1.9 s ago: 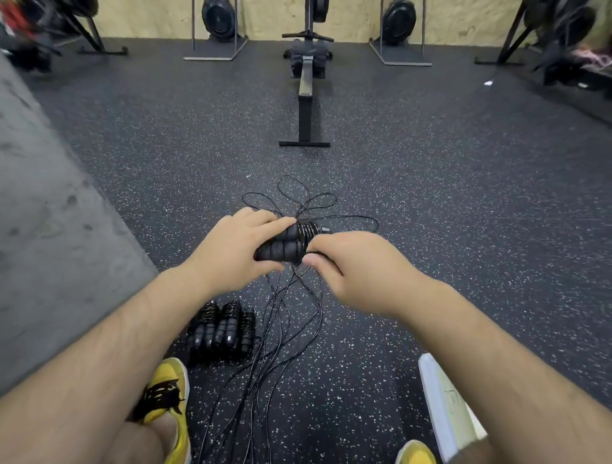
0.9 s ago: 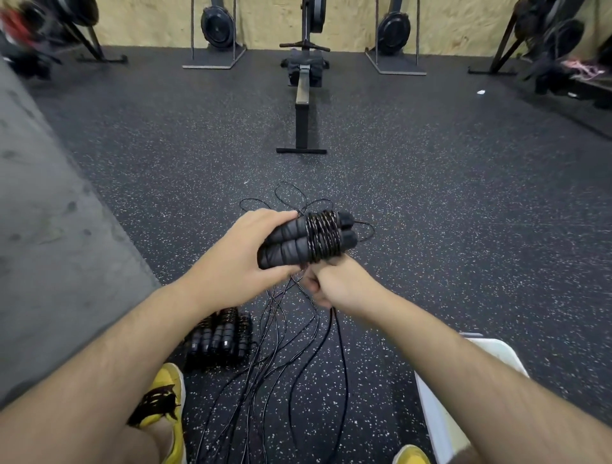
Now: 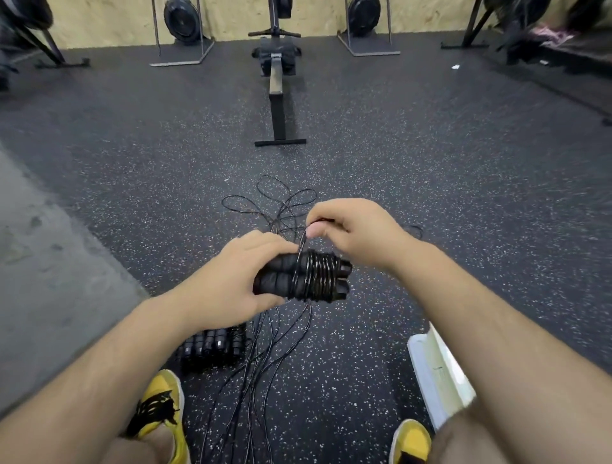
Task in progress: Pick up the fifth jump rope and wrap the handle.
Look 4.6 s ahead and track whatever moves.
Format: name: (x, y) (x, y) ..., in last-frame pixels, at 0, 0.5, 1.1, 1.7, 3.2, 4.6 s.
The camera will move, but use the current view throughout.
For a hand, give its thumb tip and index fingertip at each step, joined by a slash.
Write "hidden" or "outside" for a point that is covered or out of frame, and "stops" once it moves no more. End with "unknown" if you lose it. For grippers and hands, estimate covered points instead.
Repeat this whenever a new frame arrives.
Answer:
black jump rope with foam handles: (300, 276) (277, 237) (261, 248) (317, 276) (247, 196) (258, 195)
left hand: (285, 301)/(298, 250) (264, 269)/(261, 220) (247, 270)/(253, 231) (296, 310)/(300, 258) (234, 192)/(248, 170) (244, 232)/(262, 182)
right hand: (309, 227)/(309, 232) (268, 275)/(269, 290) (267, 256)/(283, 267) (313, 241)/(308, 247) (262, 240)/(271, 171) (274, 230)/(280, 241)

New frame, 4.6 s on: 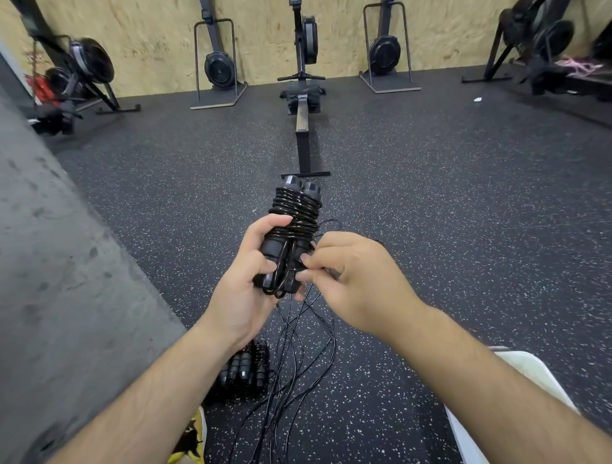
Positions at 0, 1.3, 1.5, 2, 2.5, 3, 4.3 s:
black jump rope with foam handles: (291, 235) (303, 245) (304, 246) (291, 234) (302, 245) (293, 246) (203, 283)
left hand: (278, 269)/(295, 224) (296, 275)/(309, 230) (300, 279)/(309, 230) (294, 264)/(291, 214) (298, 271)/(302, 222) (295, 272)/(298, 220) (203, 304)/(188, 269)
right hand: (305, 267)/(310, 278) (308, 279)/(315, 286) (308, 280)/(319, 288) (310, 265)/(301, 254) (307, 257)/(307, 260) (309, 259)/(305, 263) (213, 301)/(219, 273)

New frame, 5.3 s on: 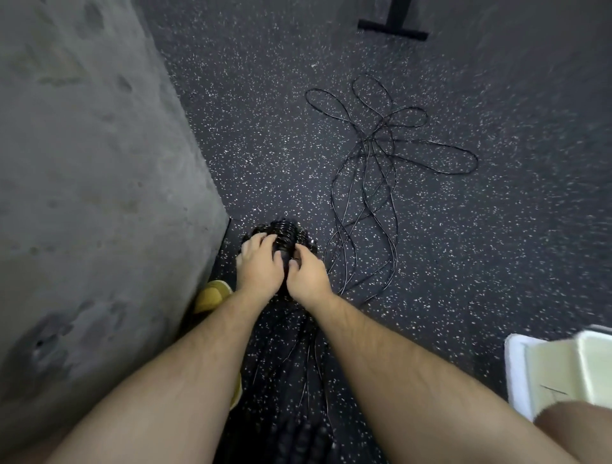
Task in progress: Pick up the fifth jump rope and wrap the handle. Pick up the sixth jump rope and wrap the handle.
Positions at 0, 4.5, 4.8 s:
black jump rope with foam handles: (284, 245) (402, 371) (402, 371)
black jump rope with foam handles: hidden (578, 303) (554, 393)
left hand: (277, 250)/(275, 235) outside outside
right hand: (293, 259)/(292, 248) outside outside

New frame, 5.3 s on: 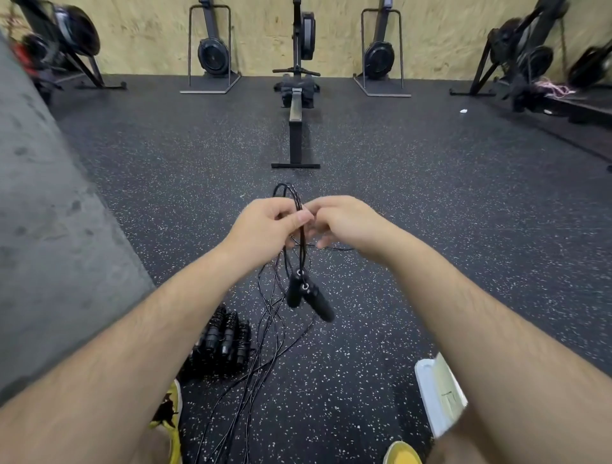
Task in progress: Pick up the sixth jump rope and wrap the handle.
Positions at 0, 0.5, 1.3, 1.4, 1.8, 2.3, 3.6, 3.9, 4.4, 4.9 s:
black jump rope with foam handles: (306, 292) (303, 294) (296, 279) (286, 272) (297, 263) (317, 270) (289, 229) (291, 223) (279, 197) (264, 202)
left hand: (306, 215)/(302, 231) (293, 209)/(304, 213) (301, 213)/(296, 229) (296, 207)/(304, 216) (290, 195)/(298, 200) (274, 240)/(300, 202) (287, 250)/(266, 225) (289, 246)/(285, 210) (272, 215)/(257, 190) (270, 224)/(251, 193)
right hand: (318, 226)/(299, 225) (299, 212)/(297, 218) (302, 230)/(295, 230) (295, 240)/(293, 234) (281, 260)/(286, 254) (286, 262)/(301, 263) (317, 241)/(309, 216) (315, 234)/(308, 209) (255, 262)/(266, 232) (232, 252)/(233, 261)

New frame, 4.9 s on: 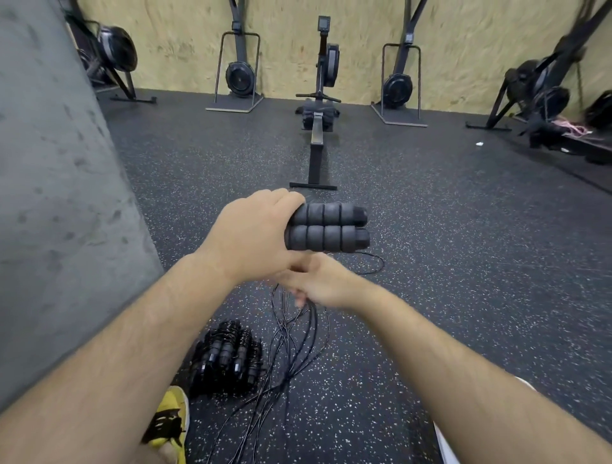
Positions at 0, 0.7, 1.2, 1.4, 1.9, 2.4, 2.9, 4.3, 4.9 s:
black jump rope with foam handles: (308, 227) (310, 236) (311, 238) (313, 241) (314, 245) (332, 258) (304, 225) (332, 246) (307, 216)
left hand: (314, 249)/(295, 217) (311, 264)/(294, 223) (313, 271)/(293, 227) (310, 275)/(291, 230) (313, 277)/(292, 238) (328, 274)/(322, 245) (292, 237)/(281, 217) (327, 260)/(323, 235) (298, 225)/(282, 210)
right hand: (271, 273)/(273, 282) (348, 238)/(355, 250) (337, 247)/(358, 249) (336, 248)/(350, 243) (356, 239)/(349, 241) (367, 227)/(356, 232) (330, 242)/(320, 263) (360, 258)/(345, 265) (343, 239)/(335, 263)

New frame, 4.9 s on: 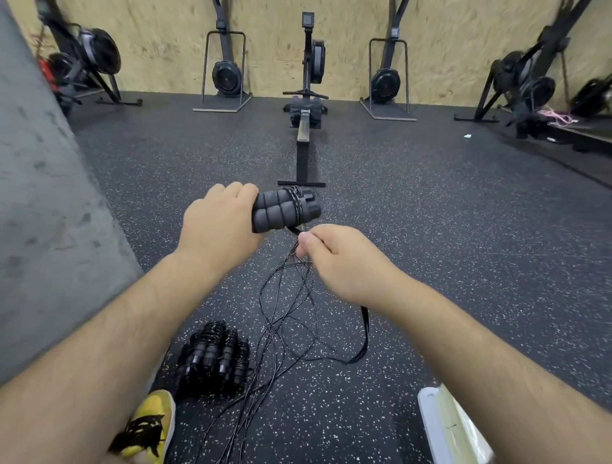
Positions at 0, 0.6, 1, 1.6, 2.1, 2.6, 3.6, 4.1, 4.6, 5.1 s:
black jump rope with foam handles: (272, 211) (283, 257) (297, 256) (274, 223) (263, 230) (294, 267) (271, 224) (276, 247) (311, 278) (294, 230)
left hand: (266, 221)/(249, 206) (263, 272)/(270, 245) (286, 268)/(288, 240) (274, 235)/(251, 221) (252, 241)/(239, 222) (270, 278)/(273, 257) (251, 244)/(246, 222) (249, 264)/(257, 238) (285, 290)/(301, 262) (288, 267)/(278, 220)
right hand: (305, 233)/(299, 258) (317, 237)/(319, 239) (330, 221)/(324, 232) (285, 250)/(277, 266) (291, 259)/(309, 279) (309, 238)/(311, 243) (282, 252)/(276, 273) (291, 246)/(307, 256) (318, 238)/(321, 241) (282, 272)/(277, 284)

